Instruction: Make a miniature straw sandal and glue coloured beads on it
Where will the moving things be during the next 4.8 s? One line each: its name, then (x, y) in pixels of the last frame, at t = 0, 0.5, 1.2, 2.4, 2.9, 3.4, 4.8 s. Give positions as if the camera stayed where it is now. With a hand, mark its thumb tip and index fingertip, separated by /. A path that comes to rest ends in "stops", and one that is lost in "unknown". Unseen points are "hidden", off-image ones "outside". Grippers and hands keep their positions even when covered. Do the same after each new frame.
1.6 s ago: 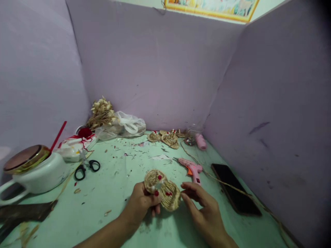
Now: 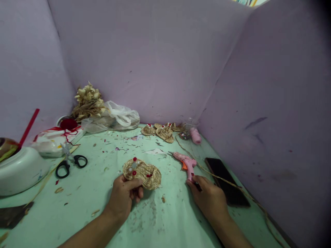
miniature straw sandal with red beads: (142, 174) (142, 172) (143, 172) (141, 171) (114, 146) (128, 160) (182, 160)
pink hot glue gun: (186, 163) (188, 163) (212, 135) (179, 158) (152, 135) (196, 149) (194, 149)
twisted straw rope: (228, 183) (228, 183) (228, 183) (228, 183) (228, 183) (228, 183) (170, 188)
left hand: (144, 179)/(140, 182) (142, 178)/(138, 181) (144, 176)/(139, 181) (142, 176)/(137, 179) (119, 154)/(112, 155) (130, 166)/(124, 171) (167, 158)/(165, 158)
right hand: (190, 180)/(191, 180) (189, 176)/(196, 181) (219, 148)/(217, 141) (185, 169)/(184, 163) (158, 144)/(157, 146) (193, 152)/(195, 151) (177, 207)/(170, 206)

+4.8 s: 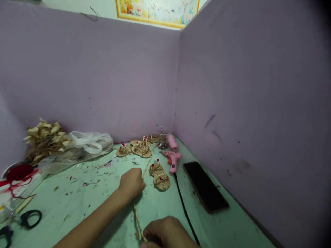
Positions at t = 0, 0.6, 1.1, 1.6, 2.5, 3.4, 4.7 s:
twisted straw rope: (138, 222) (131, 222) (126, 220) (123, 224) (93, 241) (91, 167) (52, 245)
left hand: (142, 179)/(140, 179) (127, 189)/(133, 192) unknown
right hand: (144, 246)/(141, 246) (150, 222)/(148, 227) (134, 194)/(128, 205) (113, 229)/(110, 239) outside/(104, 242) (81, 186)/(93, 174) outside

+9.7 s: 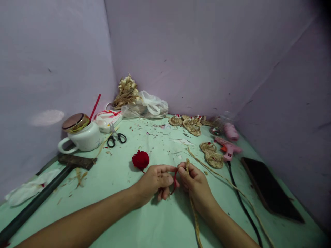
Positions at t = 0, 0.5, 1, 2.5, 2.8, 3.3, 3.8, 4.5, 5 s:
twisted straw rope: (194, 214) (202, 228) (205, 230) (204, 231) (205, 231) (208, 234) (196, 210) (209, 231) (209, 235)
left hand: (177, 180)/(179, 174) (169, 176)/(168, 181) (169, 176)/(168, 180) (172, 178)/(173, 177) (166, 181)/(166, 186) (169, 177)/(167, 181) (168, 175)/(166, 181) stops
right hand: (177, 167)/(179, 171) (180, 175)/(174, 169) (176, 175)/(171, 175) (171, 184)/(175, 188) (177, 184)/(172, 188) (173, 181)/(177, 193) (177, 173)/(168, 183) (172, 181)/(168, 187) (170, 186)/(173, 196)

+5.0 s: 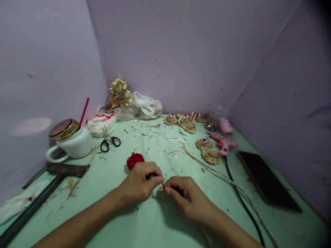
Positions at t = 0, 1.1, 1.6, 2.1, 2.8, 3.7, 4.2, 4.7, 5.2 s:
twisted straw rope: (207, 236) (192, 227) (192, 219) (171, 207) (171, 210) (171, 220) (171, 222) (171, 221) (174, 224)
left hand: (162, 178)/(161, 185) (167, 186)/(163, 199) (171, 176)/(165, 181) (167, 173)/(163, 179) (169, 181)/(166, 183) (159, 189)/(161, 192) (168, 188)/(166, 192) (165, 189)/(167, 193) (162, 194)/(168, 198)
right hand: (166, 188)/(169, 198) (169, 178)/(171, 189) (171, 180)/(172, 189) (176, 168)/(169, 181) (176, 183)/(172, 187) (168, 190)/(168, 193) (164, 193)/(167, 196) (165, 190)/(169, 190) (172, 196)/(171, 194)

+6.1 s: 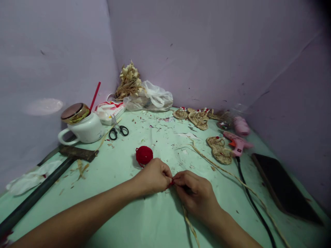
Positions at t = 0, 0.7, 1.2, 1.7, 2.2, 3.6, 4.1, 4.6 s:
twisted straw rope: (187, 220) (187, 220) (186, 219) (184, 219) (187, 218) (189, 215) (189, 213) (190, 212)
left hand: (169, 183)/(172, 187) (169, 180)/(174, 185) (169, 179)/(173, 188) (164, 181)/(165, 185) (163, 179)/(166, 178) (179, 173)/(174, 189) (172, 174)/(167, 185) (173, 168)/(167, 182)
right hand: (178, 184)/(175, 190) (179, 183)/(175, 187) (179, 183)/(176, 190) (180, 186)/(181, 191) (183, 184)/(185, 192) (179, 185)/(187, 199) (180, 178)/(192, 192) (184, 172)/(187, 189)

